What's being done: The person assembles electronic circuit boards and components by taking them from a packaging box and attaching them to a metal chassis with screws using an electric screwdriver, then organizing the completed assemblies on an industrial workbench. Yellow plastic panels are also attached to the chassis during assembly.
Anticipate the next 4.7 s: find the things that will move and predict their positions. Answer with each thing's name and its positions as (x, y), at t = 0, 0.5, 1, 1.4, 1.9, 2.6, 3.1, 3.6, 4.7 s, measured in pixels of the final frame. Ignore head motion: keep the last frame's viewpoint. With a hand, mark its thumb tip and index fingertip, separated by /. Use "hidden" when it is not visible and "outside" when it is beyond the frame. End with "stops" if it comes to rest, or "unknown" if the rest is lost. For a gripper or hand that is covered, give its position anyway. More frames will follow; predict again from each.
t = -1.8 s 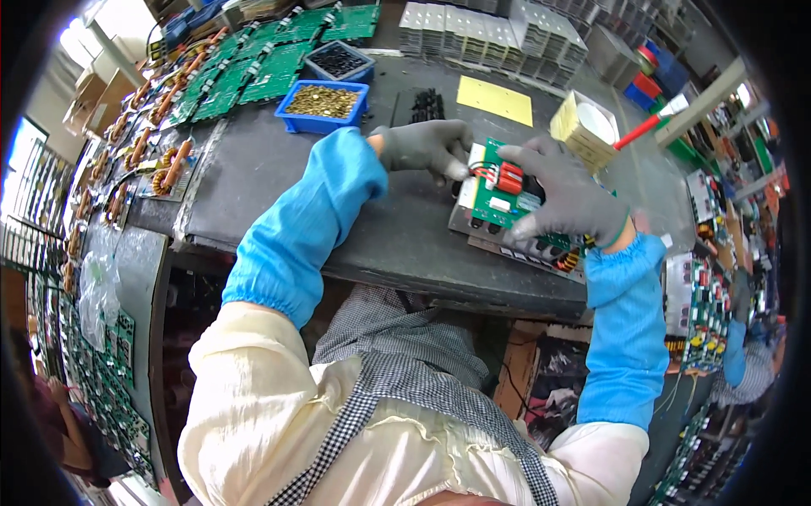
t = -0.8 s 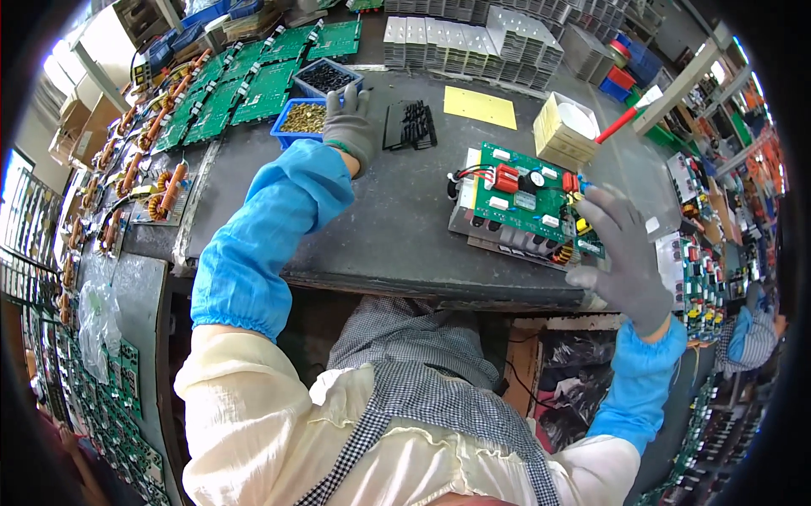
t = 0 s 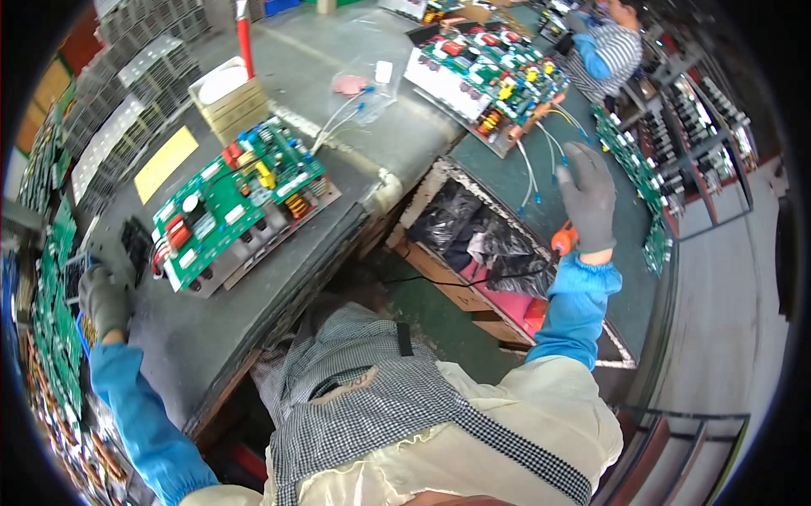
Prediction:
orange and black electric screwdriver: (566, 237) (571, 213) (533, 101) (127, 312) (169, 293) (209, 175) (279, 149) (250, 146) (77, 176)
black plastic end plate: hidden hidden hidden hidden hidden (127, 266) (114, 250) (134, 272) (162, 252)
left hand: (105, 283)/(102, 274) (128, 314)/(127, 293) (141, 318)/(141, 296) (183, 345)/(186, 328) (223, 339)/(220, 325) (119, 263)/(109, 263) (108, 244)/(103, 252) (117, 260)/(134, 261) (154, 245)/(170, 246)
right hand: (562, 180)/(566, 153) (577, 216)/(580, 197) (566, 89)/(532, 47) (165, 212)/(148, 126) (199, 229)/(174, 159) (290, 88)/(244, 60) (372, 90)/(302, 45) (350, 71)/(298, 27) (111, 119)/(124, 82)

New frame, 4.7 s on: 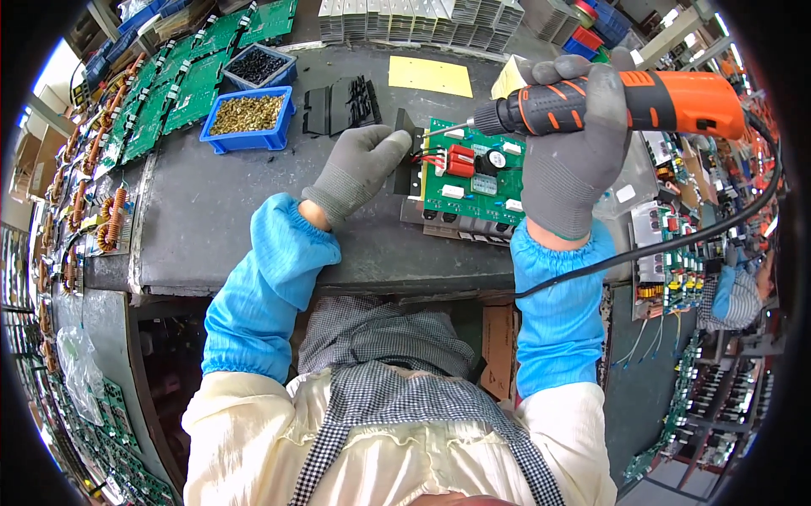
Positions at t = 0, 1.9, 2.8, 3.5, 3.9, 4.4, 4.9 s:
orange and black electric screwdriver: (608, 104) outside outside (477, 73) (456, 131) (484, 90) (399, 96)
black plastic end plate: (405, 149) (398, 150) (398, 150) (398, 150) (400, 166) (398, 170) (402, 172)
left hand: (405, 136)/(404, 148) (353, 118)/(360, 106) (375, 131)/(375, 117) (396, 225)/(384, 91) (413, 217)/(425, 113) (412, 222)/(424, 122) (412, 222)/(422, 122)
right hand: (601, 81)/(597, 55) outside outside (639, 63)/(596, 34) (587, 99)/(598, 58) (540, 43)/outside (453, 57)/outside

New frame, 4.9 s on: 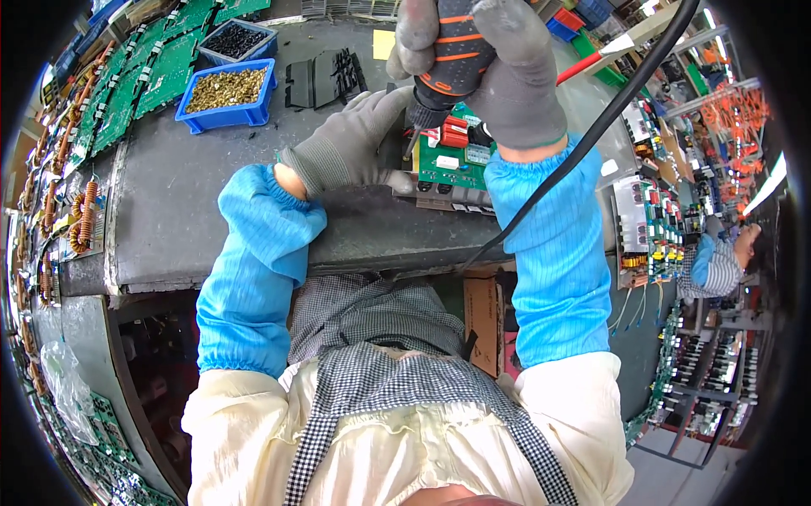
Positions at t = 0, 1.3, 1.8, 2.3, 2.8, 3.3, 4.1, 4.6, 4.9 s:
green circuit board assembly on metal chassis: (461, 158) (504, 168) (508, 162) (488, 155) (491, 196) (493, 213) (469, 188) (514, 196) (521, 198)
orange and black electric screwdriver: (459, 44) (621, 363) stops
black plastic end plate: (394, 143) hidden hidden (350, 115) (402, 79) (484, 86) (469, 80) (459, 81) (462, 80)
left hand: (404, 195)/(414, 92) (452, 192)/(498, 110) (449, 172)/(498, 92) (388, 179)/(381, 167) (390, 105)/(390, 134) (513, 99)/(475, 60) (518, 156)/(537, 120) (534, 169)/(542, 130) (529, 161)/(537, 130)
right hand: (497, 18)/outside (627, 357)/(632, 343) (610, 251)/(615, 232) (537, 162)/(525, 167) (542, 269)/(521, 261) (466, 332)/(432, 303) (368, 311)/(347, 246) (520, 282)/(521, 247) (506, 237)/(527, 198)

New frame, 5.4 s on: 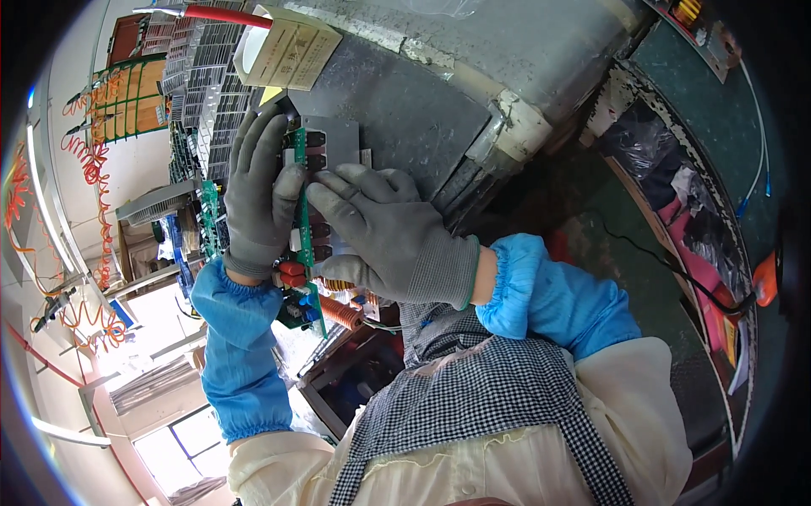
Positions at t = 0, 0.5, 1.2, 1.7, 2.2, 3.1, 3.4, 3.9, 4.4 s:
green circuit board assembly on metal chassis: (310, 218) (316, 212) (290, 255) (290, 255) (316, 231) hidden hidden hidden hidden
black plastic end plate: (286, 106) (295, 96) (307, 61) (307, 61) (286, 119) outside hidden hidden hidden
left hand: (301, 162)/(284, 116) (305, 155)/(286, 107) (217, 210)/(211, 173) (250, 260)/(264, 234) (252, 192)/(288, 165) (414, 57)/outside (543, 2)/outside (549, 74)/(536, 25) (562, 70)/(548, 27)
right hand: (325, 275)/(319, 184) (329, 262)/(322, 175) (345, 357)/(338, 308) (392, 330)/(372, 292) (428, 272)/(404, 257) (749, 331)/(760, 294) unknown

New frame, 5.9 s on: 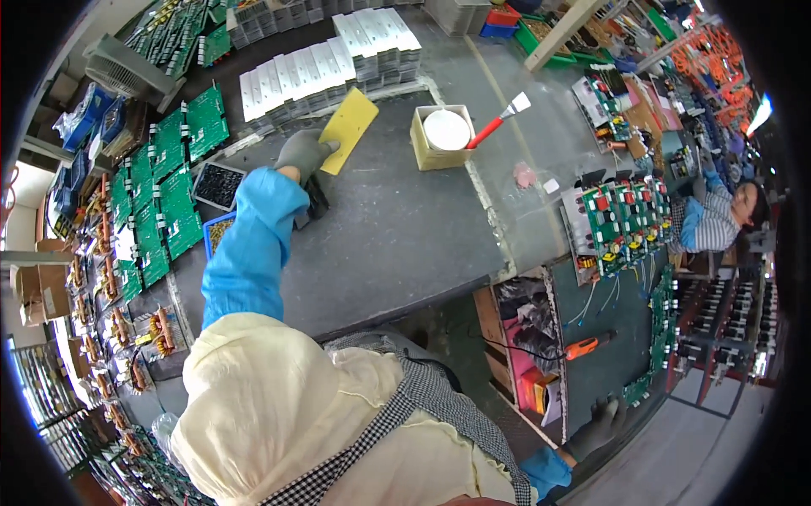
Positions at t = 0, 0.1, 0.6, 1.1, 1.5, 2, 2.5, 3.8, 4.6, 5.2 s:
yellow plastic panel: (347, 129) (327, 136) (481, 346) (459, 255) stops
left hand: (335, 152)/(324, 143) (331, 164)/(325, 158) (453, 343)/(459, 326) (268, 133)/(246, 119) (264, 124)/(244, 100) (285, 112)/(256, 81) (307, 102)/(282, 67) (356, 93)/(327, 65) (372, 94)/(376, 69) (408, 101)/(411, 74)
right hand: (618, 401)/(619, 394) (610, 396)/(613, 388) (494, 350)/(497, 331) (481, 273)/(479, 264) (480, 272)/(480, 265) (478, 273)/(478, 264) (474, 274)/(475, 265) (473, 274)/(467, 269) (469, 273)/(464, 268) (474, 275)/(471, 267)

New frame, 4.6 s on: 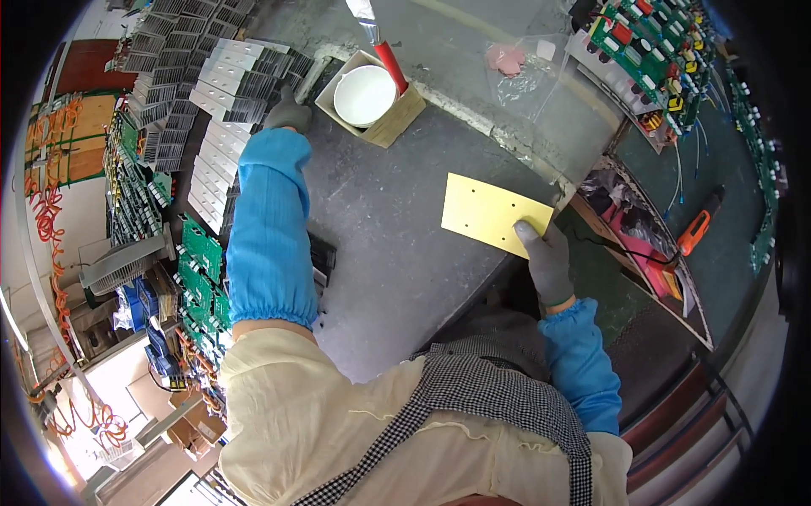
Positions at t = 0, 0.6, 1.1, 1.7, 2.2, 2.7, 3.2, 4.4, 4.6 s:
yellow plastic panel: (495, 215) (500, 214) (497, 212) (492, 211) (531, 291) (435, 181) (541, 209) hidden hidden
left hand: (303, 105)/(286, 81) (333, 84)/(312, 58) (318, 82)/(270, 71) (289, 110)/(245, 104) (457, 262)/(464, 237) (412, 197)/(409, 192) (593, 264)/(589, 249) (526, 378)/(527, 374) (517, 358)/(521, 352)
right hand: (523, 227)/(517, 219) (530, 225)/(524, 212) (530, 220)/(529, 202) (520, 218)/(521, 205) (550, 272)/(539, 254) (605, 296)/(603, 287) (608, 364)/(606, 365) (641, 299)/(643, 287) (634, 291)/(638, 279)

